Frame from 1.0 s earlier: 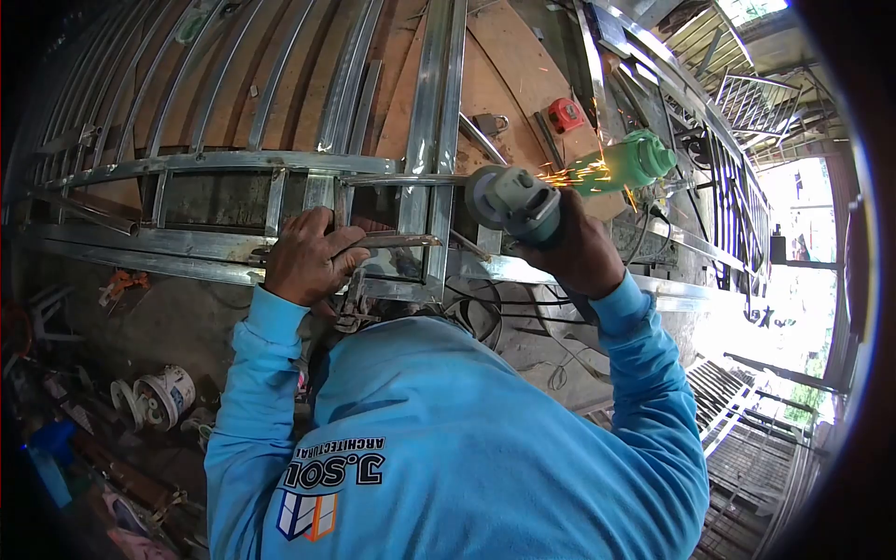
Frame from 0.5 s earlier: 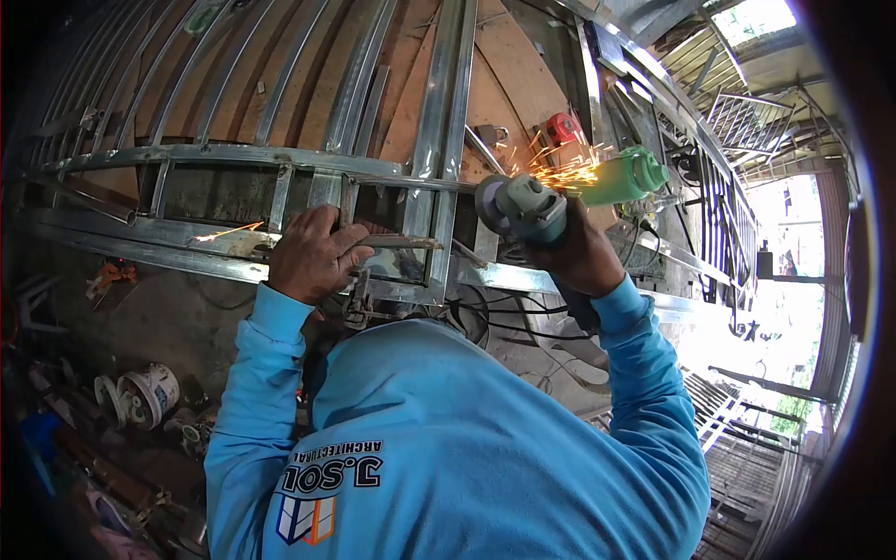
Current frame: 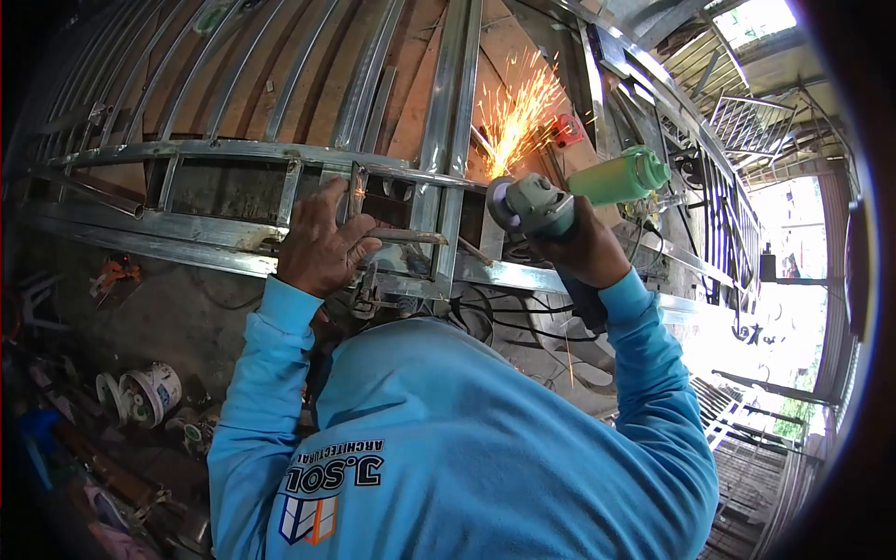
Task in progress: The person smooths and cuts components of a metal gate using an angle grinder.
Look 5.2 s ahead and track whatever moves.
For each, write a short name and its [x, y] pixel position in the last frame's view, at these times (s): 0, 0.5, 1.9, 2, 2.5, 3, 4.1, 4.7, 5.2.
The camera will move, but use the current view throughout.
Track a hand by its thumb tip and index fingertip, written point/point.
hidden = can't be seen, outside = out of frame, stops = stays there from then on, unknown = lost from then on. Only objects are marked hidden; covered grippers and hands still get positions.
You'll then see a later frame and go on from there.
green and grey angle grinder: [540, 209] [531, 196] [498, 192] [506, 187] [489, 199] [506, 202] [524, 183] [488, 211] [479, 210]
bent two-pronged metal rod piece: [393, 207] [408, 205] [402, 181] [402, 178] [408, 181] [423, 197] [413, 185] [428, 184] [415, 181]
left hand: [380, 245]/[364, 222] [394, 238]/[376, 226] [388, 168]/[371, 192] [385, 158]/[371, 188] [401, 171]/[375, 198] [412, 202]/[382, 210] [372, 142]/[376, 180] [390, 150]/[383, 185] [371, 140]/[365, 182]
right hand: [532, 246]/[558, 202] [527, 236]/[555, 195] [507, 233]/[530, 185] [514, 229]/[538, 184] [496, 242]/[524, 188] [505, 243]/[537, 197] [513, 227]/[551, 192] [494, 254]/[528, 212] [485, 256]/[521, 201]

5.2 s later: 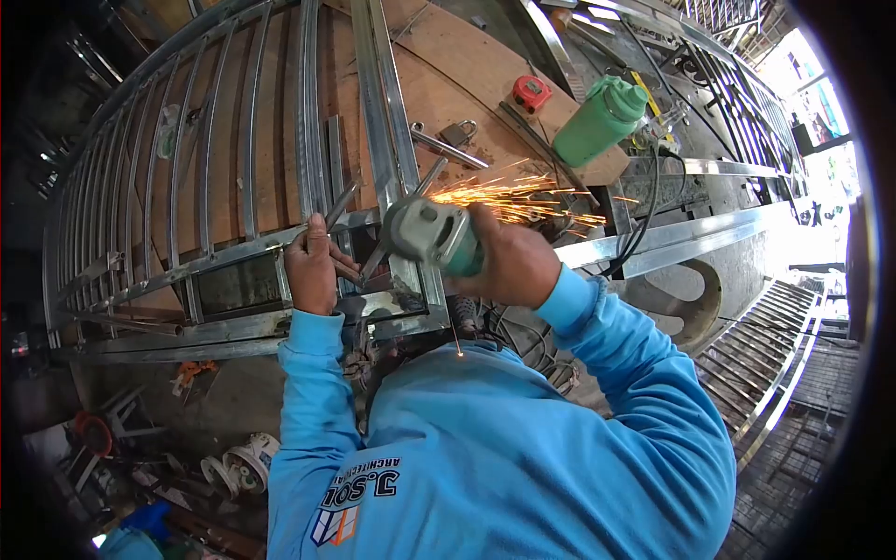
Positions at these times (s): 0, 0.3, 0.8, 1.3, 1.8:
green and grey angle grinder: [438, 235] [459, 208] [453, 223] [458, 210] [481, 174]
left hand: [314, 215]/[331, 250] [320, 216]/[334, 246] [329, 217]/[334, 230] stops
right hand: [460, 278]/[480, 206] [470, 256]/[496, 190] [470, 262]/[490, 195] [475, 249]/[497, 188] [480, 225]/[501, 166]

